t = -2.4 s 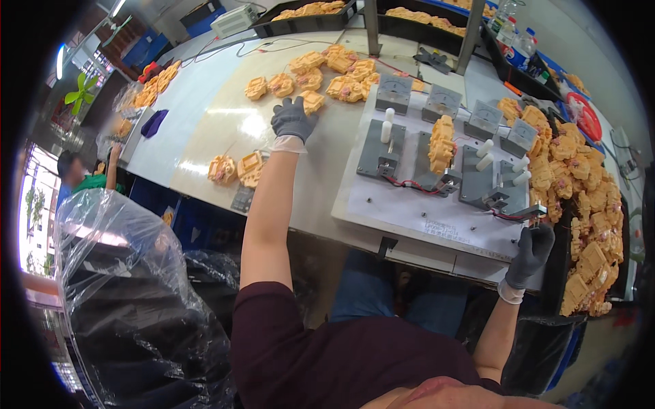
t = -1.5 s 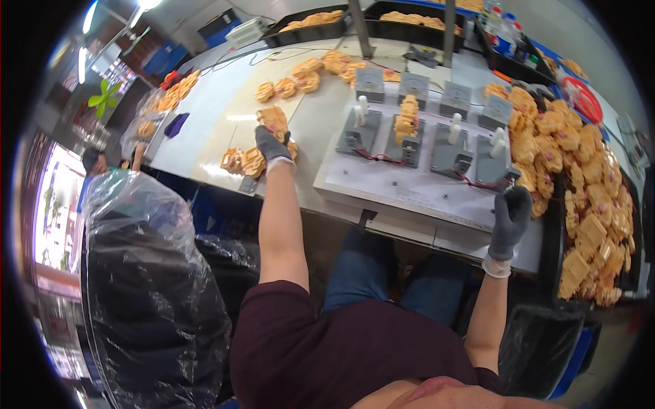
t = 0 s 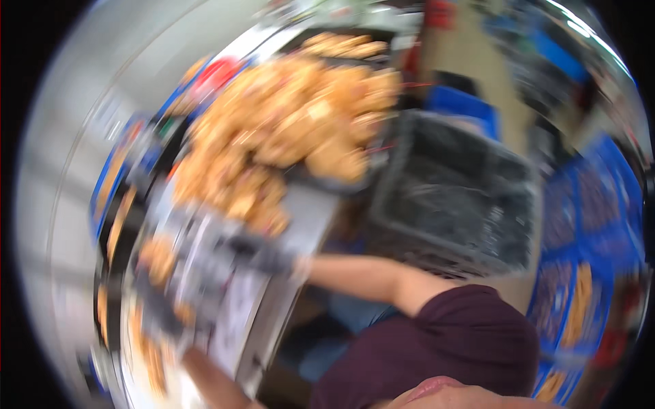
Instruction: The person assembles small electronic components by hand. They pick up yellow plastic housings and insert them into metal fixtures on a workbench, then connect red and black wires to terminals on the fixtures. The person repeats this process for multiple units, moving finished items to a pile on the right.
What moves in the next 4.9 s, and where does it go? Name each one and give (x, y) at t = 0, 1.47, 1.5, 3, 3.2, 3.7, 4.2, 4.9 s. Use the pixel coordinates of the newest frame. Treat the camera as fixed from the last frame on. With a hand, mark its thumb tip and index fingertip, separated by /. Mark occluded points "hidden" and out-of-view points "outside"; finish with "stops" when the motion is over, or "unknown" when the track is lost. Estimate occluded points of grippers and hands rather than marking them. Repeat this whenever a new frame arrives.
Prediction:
yellow plastic housing: (157, 258) (200, 242) stops
yellow plastic housing: (176, 322) (176, 322) (176, 322) (176, 322) (176, 322) (160, 317) (183, 159) hidden
left hand: (143, 266)/(140, 252) (228, 362)/(217, 363) (228, 370)/(218, 371) (210, 352)/(199, 351) (210, 345)/(200, 341) (219, 358)/(203, 337) (214, 347)/(197, 338) (174, 357)/(167, 368)
right hand: (234, 263)/(224, 243) (254, 260)/(245, 246) (253, 260)/(244, 247) (231, 345)/(220, 341) (230, 341)/(220, 337) (172, 335)/(151, 315) (196, 166)/(175, 165) (203, 202)/(173, 204)

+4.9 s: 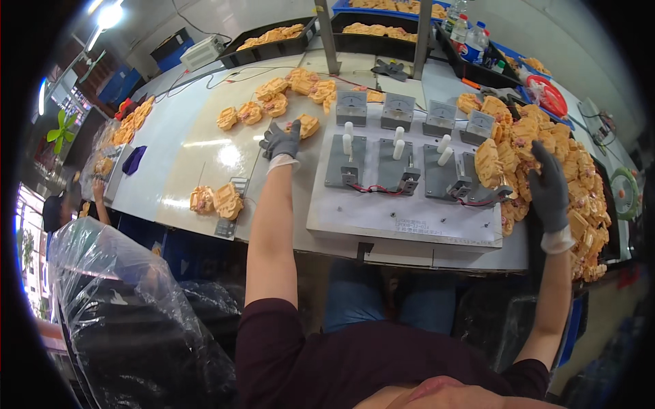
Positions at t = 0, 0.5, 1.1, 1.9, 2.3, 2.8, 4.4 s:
yellow plastic housing: (304, 127) (300, 132) (304, 92) (400, 145) stops
left hand: (299, 131)/(277, 124) (298, 128)/(271, 133) (296, 88)/(293, 82) (394, 170)/(384, 141) (381, 192)/(378, 174) (383, 192)/(379, 175) (488, 236)/(499, 203)
right hand: (537, 171)/(536, 143) (397, 213)/(414, 170) (409, 217)/(408, 187) (387, 213)/(394, 194) (465, 215)/(470, 207) (483, 219)/(487, 223) (481, 166)/(492, 143)

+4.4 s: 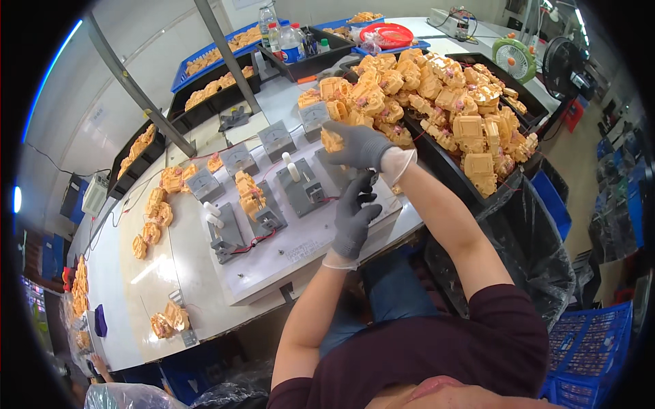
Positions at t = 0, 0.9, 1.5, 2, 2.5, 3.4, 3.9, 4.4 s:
yellow plastic housing: (162, 214) (162, 214) (174, 225) (172, 234) (176, 195) (336, 147) stops
left hand: (376, 209)/(370, 172) (181, 210)/(179, 199) (188, 223)/(179, 225) (177, 234)/(162, 236) (153, 195)/(157, 190) (372, 178)/(362, 153) (251, 276)/(246, 269) (213, 259)/(210, 249)
right hand: (331, 155)/(332, 126) (425, 85)/(403, 58) (401, 89)/(389, 59) (388, 177)/(381, 153) (362, 185)/(368, 161) (368, 194)/(368, 179) (319, 238)/(314, 231) (290, 255)/(285, 245)

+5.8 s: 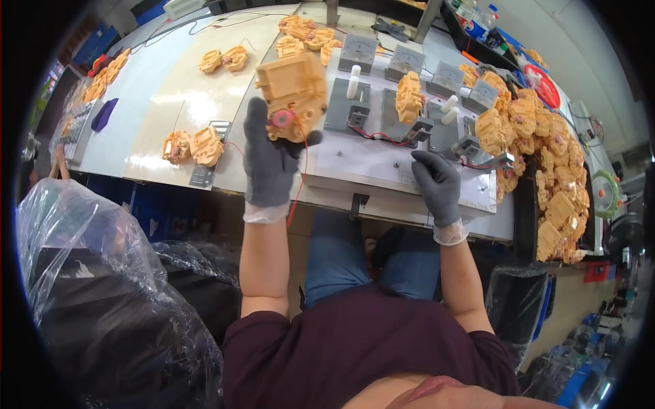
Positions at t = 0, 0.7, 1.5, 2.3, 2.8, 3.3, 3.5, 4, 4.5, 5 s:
yellow plastic housing: (408, 98) (408, 98) (500, 48) hidden hidden hidden hidden hidden hidden hidden
yellow plastic housing: (292, 95) (416, 163) (399, 163) (388, 120) (414, 81) (416, 96) stops
left hand: (262, 102)/(289, 88) (407, 184)/(420, 148) (394, 178)/(402, 135) (377, 121)/(358, 88) (429, 88)/(422, 67) (425, 114)/(414, 80) (387, 141)/(383, 119) (383, 139)/(379, 121) (414, 158)/(419, 145) (495, 195)/(503, 190)
right hand: (416, 164)/(415, 154) (396, 170)/(405, 154) (493, 60)/(507, 37) (515, 117)/(517, 106) (403, 166)/(409, 134) (390, 164)/(397, 145) (391, 162)/(396, 149) (478, 184)/(481, 184) stops

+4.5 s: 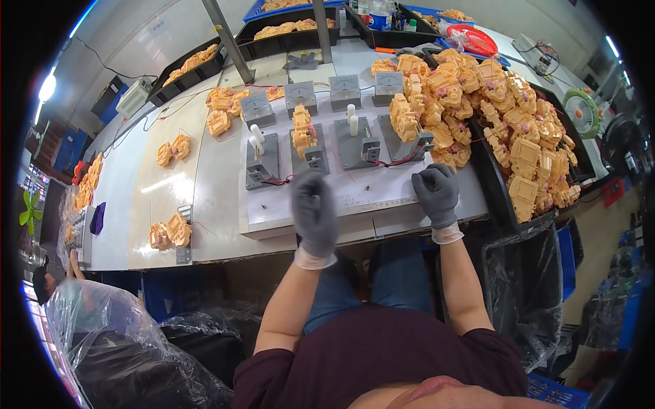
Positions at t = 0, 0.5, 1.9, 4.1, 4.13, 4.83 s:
left hand: (324, 186)/(319, 173) (428, 182)/(431, 175) (425, 182)/(427, 176) (421, 198)/(427, 157) (420, 197)/(427, 156) (416, 214)/(419, 192)
right hand: (417, 176)/(421, 177) (418, 180)/(423, 176) (419, 181)/(425, 175) (403, 97)/(411, 80) (401, 99)/(409, 82) (426, 111)/(422, 98)

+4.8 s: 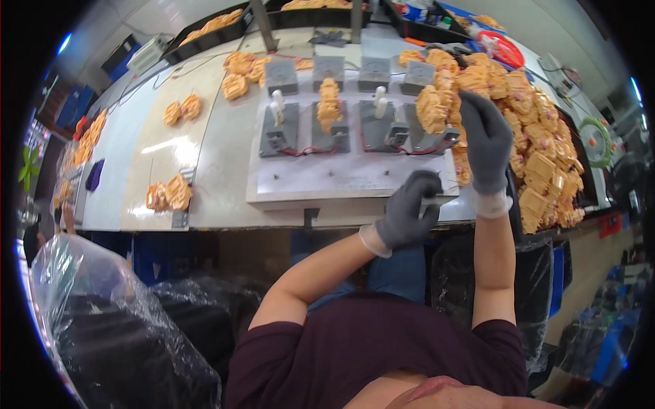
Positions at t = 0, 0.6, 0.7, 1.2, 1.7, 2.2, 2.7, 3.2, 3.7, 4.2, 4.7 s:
yellow plastic housing: (329, 103) (329, 103) (329, 103) (329, 103) (329, 103) (329, 103) (329, 97) (479, 57) hidden hidden hidden
left hand: (432, 207)/(439, 186) (317, 154)/(314, 142) (314, 152)/(313, 139) (309, 155)/(310, 140) (305, 154)/(302, 134) (337, 163)/(318, 125) (328, 172)/(333, 141) (330, 166)/(324, 135) (322, 160)/(318, 134) (321, 156)/(316, 132) (320, 155)/(315, 131)
right hand: (461, 108)/(459, 94) (329, 182)/(334, 178) (328, 183)/(333, 177) (326, 185)/(332, 180) (319, 188)/(326, 168) (323, 178)/(328, 163) (318, 116)/(325, 85) (486, 61)/(480, 42) (505, 97)/(487, 72) (512, 147)/(523, 127) (453, 165)/(477, 142)

